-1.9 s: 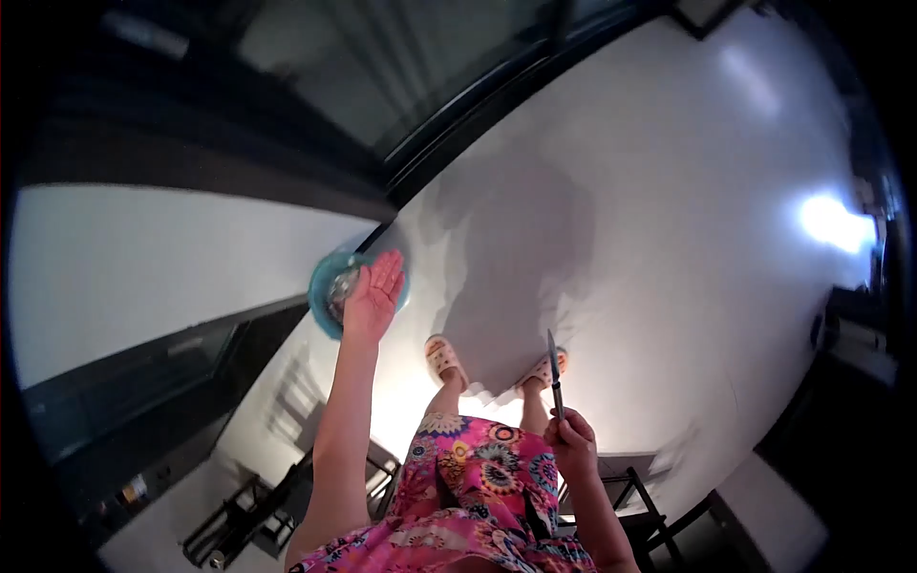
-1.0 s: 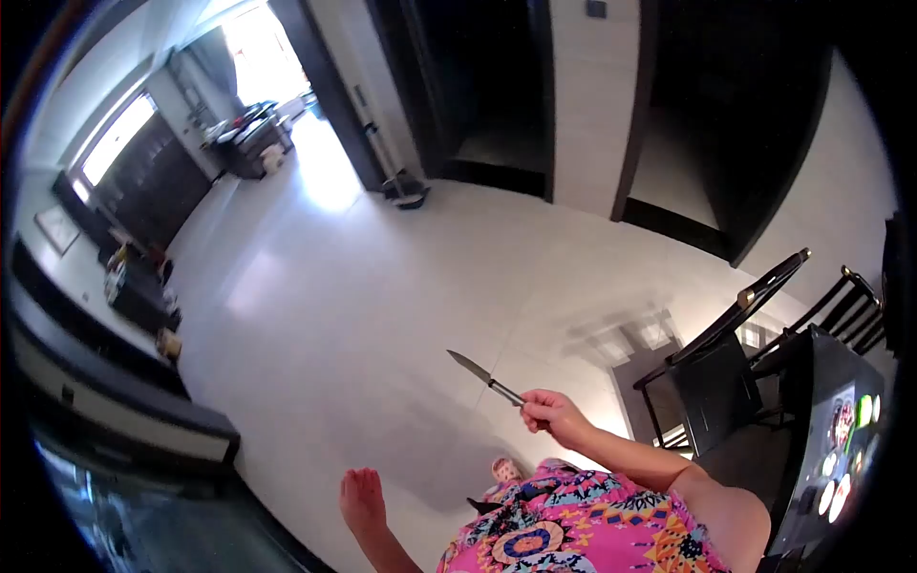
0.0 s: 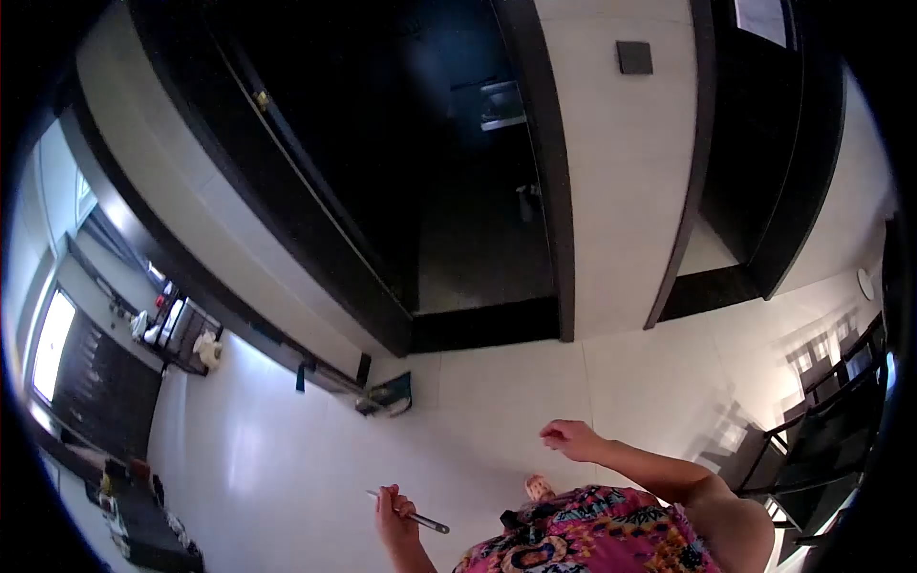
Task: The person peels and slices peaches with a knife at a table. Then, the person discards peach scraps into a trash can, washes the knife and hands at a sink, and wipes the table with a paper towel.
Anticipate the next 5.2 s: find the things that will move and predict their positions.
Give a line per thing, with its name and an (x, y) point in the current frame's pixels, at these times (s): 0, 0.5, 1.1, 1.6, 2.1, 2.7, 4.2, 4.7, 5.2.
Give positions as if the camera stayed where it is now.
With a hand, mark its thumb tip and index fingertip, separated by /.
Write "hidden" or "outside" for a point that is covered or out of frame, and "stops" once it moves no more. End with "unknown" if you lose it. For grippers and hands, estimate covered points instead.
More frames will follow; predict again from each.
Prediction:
paring knife: (408, 514) (365, 266) hidden hidden hidden (450, 43) (479, 37) (473, 38) (469, 33)
left hand: (377, 489)/(386, 492) (356, 249)/(359, 250) (350, 151)/(353, 153) (373, 95)/(376, 96) (406, 65)/(408, 66) (452, 43)/(452, 43) (456, 33)/(455, 35) (460, 34)/(461, 35) (473, 32)/(474, 34)
right hand: (543, 443)/(542, 436) (500, 269)/(503, 269) (413, 159)/(415, 162) (423, 85)/(425, 87) (452, 56)/(455, 57) (497, 41)/(500, 42) (481, 34)/(481, 37) (471, 36)/(472, 39) (464, 29)/(467, 31)

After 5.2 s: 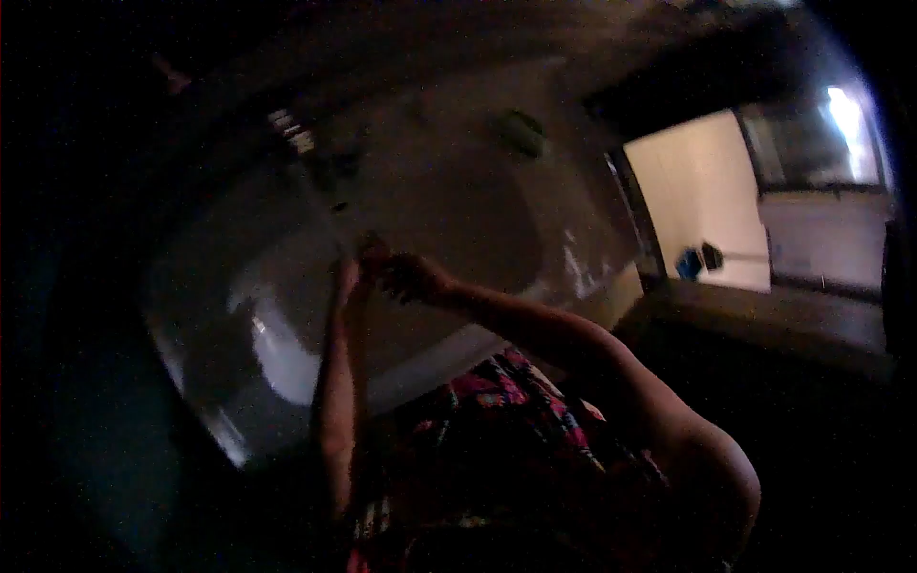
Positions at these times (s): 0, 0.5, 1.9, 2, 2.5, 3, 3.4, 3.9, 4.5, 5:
paring knife: (370, 271) (365, 284) (357, 258) (359, 260) (365, 299) (359, 304) (274, 348) (187, 341) (314, 189) (682, 112)
white paper towel: (580, 268) (521, 271) (364, 234) (357, 234) (377, 255) (379, 240) (397, 236) (439, 227) (597, 203) (858, 242)
left hand: (361, 252)/(368, 249) (368, 248)/(375, 245) (331, 218)/(358, 212) (328, 220)/(357, 216) (352, 266)/(370, 255) (356, 314)/(364, 308) (310, 346)/(319, 338) (215, 346)/(223, 337) (346, 206)/(359, 178) (719, 145)/(689, 148)
right hand: (390, 274)/(381, 269) (489, 297)/(493, 285) (319, 135)/(326, 115) (325, 149)/(331, 130) (373, 271)/(368, 248) (367, 244)/(355, 235) (339, 190)/(324, 173) (368, 261)/(332, 226) (495, 210)/(499, 162) (748, 287)/(724, 274)

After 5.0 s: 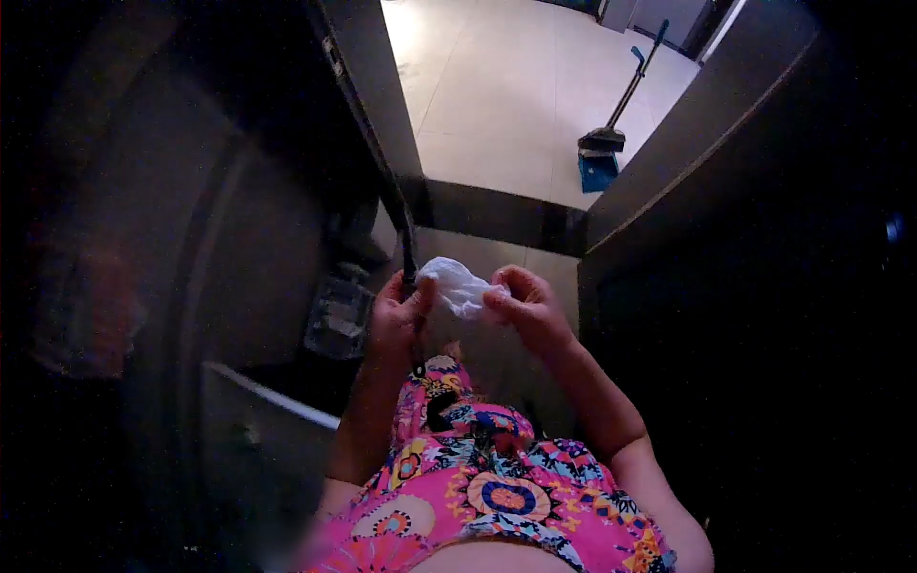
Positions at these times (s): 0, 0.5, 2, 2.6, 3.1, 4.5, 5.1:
paring knife: (411, 286) (410, 297) outside (248, 2) (232, 13) (174, 65) (158, 83)
white paper towel: (457, 286) (467, 310) outside outside (249, 6) (170, 90) (191, 58)
left hand: (428, 280)/(432, 277) (455, 316)/(438, 306) outside outside/(254, 2) (235, 10)/(236, 13) (175, 66)/(177, 65) (157, 84)/(157, 88)
right hand: (491, 297)/(491, 291) (492, 290)/(492, 284) outside outside (249, 1)/(245, 9) (175, 85)/(169, 90) (196, 55)/(190, 60)

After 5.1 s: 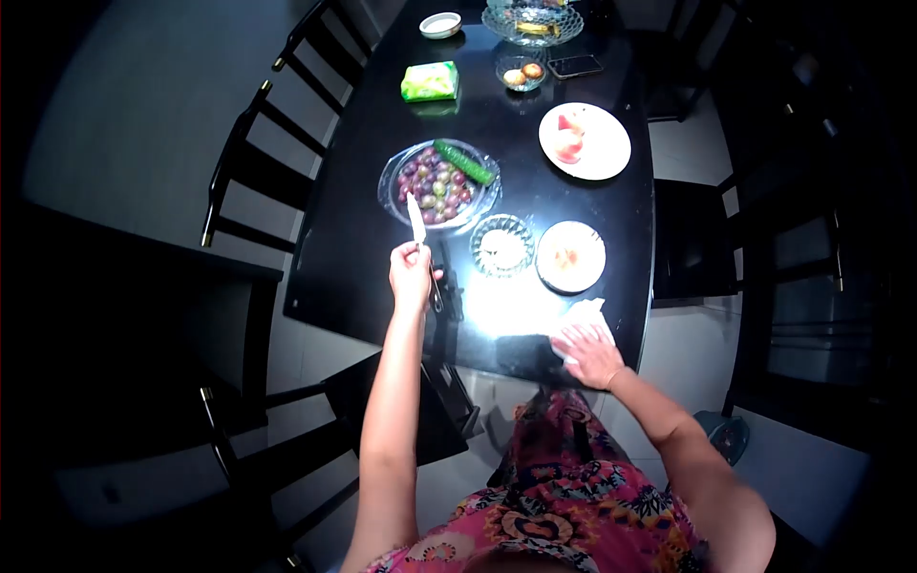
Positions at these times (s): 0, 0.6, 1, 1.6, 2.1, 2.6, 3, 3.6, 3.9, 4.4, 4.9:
paring knife: (426, 254) (449, 160) (435, 186) (590, 170) (579, 157) stops
white paper towel: (580, 327) (576, 329) (580, 321) (581, 321) (580, 319) (579, 322) (578, 322) (565, 317) (565, 321) (574, 335) (585, 350)
small glass bowl of eggs: (502, 245) (502, 245) (502, 245) (502, 245) (502, 245) (502, 245) (502, 244) (434, 246) stops
white bowl of peach slices: (570, 256) (570, 256) (570, 256) (570, 256) (570, 256) (570, 256) (570, 256) (570, 256) (555, 257) (518, 273) (479, 358)
left hand: (427, 247)/(419, 245) (448, 146)/(437, 148) (433, 178)/(427, 182) (594, 159)/(585, 157) (517, 160)/(506, 159) (414, 219)/(419, 218) (474, 247)/(469, 238) (406, 250)/(395, 243) (539, 279)/(528, 271) (502, 291)/(496, 281) (478, 387)/(471, 371)
right hand: (569, 365)/(558, 339) (571, 364)/(560, 336) (573, 352)/(563, 331) (574, 358)/(561, 330) (577, 351)/(565, 329) (572, 356)/(561, 334) (573, 358)/(559, 332) (560, 353)/(549, 327) (554, 357)/(546, 330) (526, 307)/(509, 296) (589, 369)/(571, 362)

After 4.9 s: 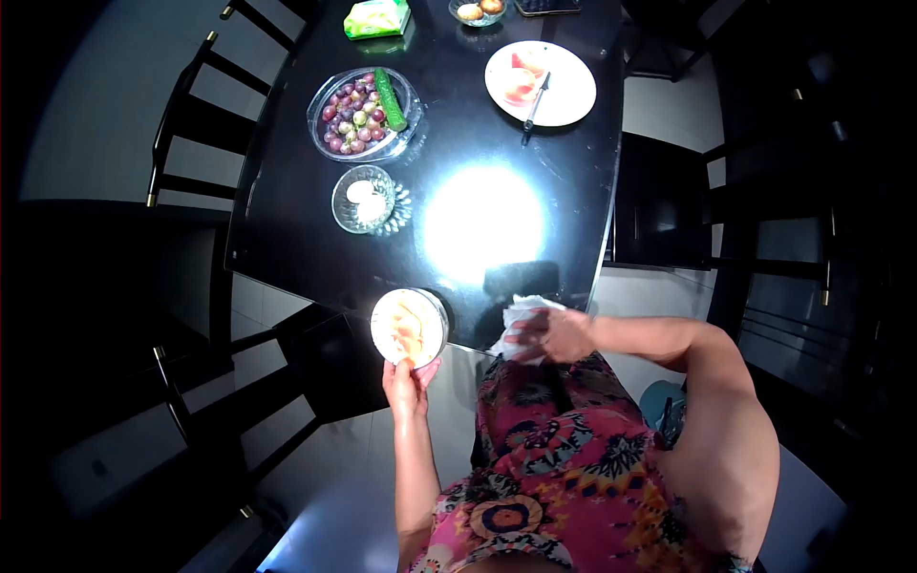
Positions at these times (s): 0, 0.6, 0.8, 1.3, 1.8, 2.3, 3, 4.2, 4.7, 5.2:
paring knife: (536, 105) (536, 105) (536, 105) (536, 105) (537, 143) (538, 201) (529, 177) stops
white paper towel: (527, 327) (542, 254) (591, 141) (595, 138) (600, 128) (449, 52) (466, 65) (352, 142) (397, 50) (523, 46)
glass dish of grapes and cucumber: (362, 113) (362, 113) (362, 113) (362, 113) (362, 113) (362, 113) (362, 113) (254, 124) (323, 101) (379, 83)
white bowl of peach slices: (408, 328) (426, 289) (422, 296) stops
white plate with two peaches: (540, 83) (540, 83) (540, 83) (540, 83) (539, 126) (530, 180) (527, 151) stops
left hand: (407, 359)/(402, 340) (435, 316)/(425, 304) (512, 271)/(511, 267) (549, 126)/(539, 125) (538, 180)/(530, 172) (549, 230)/(539, 227) (407, 167)/(408, 168) (272, 167)/(267, 172) (340, 140)/(335, 136) (390, 111)/(380, 114)
right hand: (531, 349)/(511, 340) (561, 261)/(556, 259) (593, 160)/(582, 148) (595, 157)/(577, 138) (595, 159)/(578, 144) (460, 54)/(446, 55) (486, 39)/(473, 38) (353, 128)/(339, 138) (420, 61)/(420, 62) (536, 64)/(512, 44)

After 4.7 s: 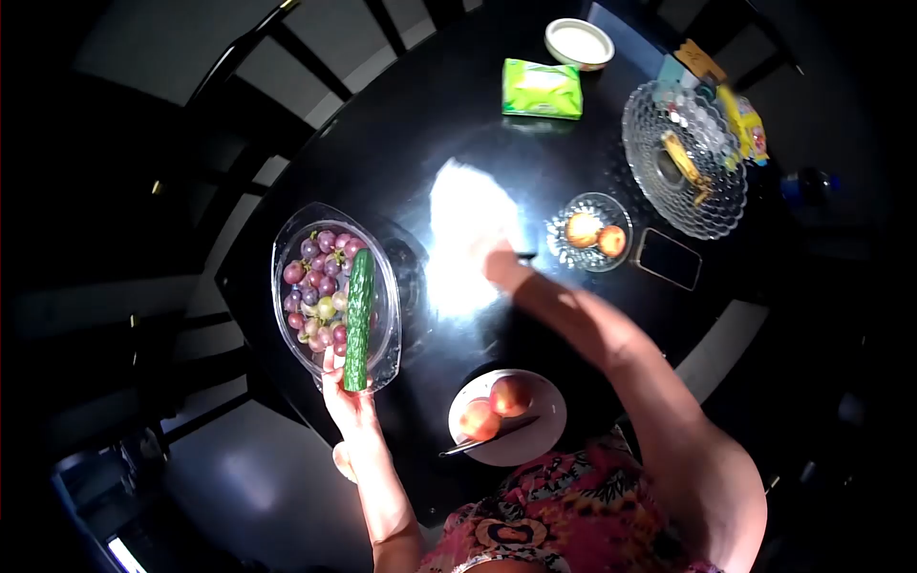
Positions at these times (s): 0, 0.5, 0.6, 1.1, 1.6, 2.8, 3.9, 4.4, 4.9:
white paper towel: (470, 212) (595, 311) (627, 329) (610, 364) (608, 369) (731, 242) (480, 414) (487, 424) (346, 320)
glass dish of grapes and cucumber: (337, 297) (424, 248) (430, 246) stops
small glass bowl with two round fruits: (593, 232) (593, 232) (593, 232) (593, 232) (574, 209) (624, 210) stops
left hand: (335, 367)/(336, 344) (412, 309)/(406, 288) (420, 304)/(413, 283) (416, 346)/(408, 338) (441, 461)/(436, 456) (484, 448)/(480, 435) (466, 487)/(468, 482) (463, 481)/(463, 476) (362, 463)/(364, 458)
right hand: (479, 262)/(481, 253) (585, 347)/(583, 312) (610, 365)/(611, 330) (605, 395)/(604, 367) (582, 234)/(582, 224) (721, 233)/(730, 214) (490, 437)/(481, 427) (485, 444)/(469, 430) (336, 335)/(334, 309)

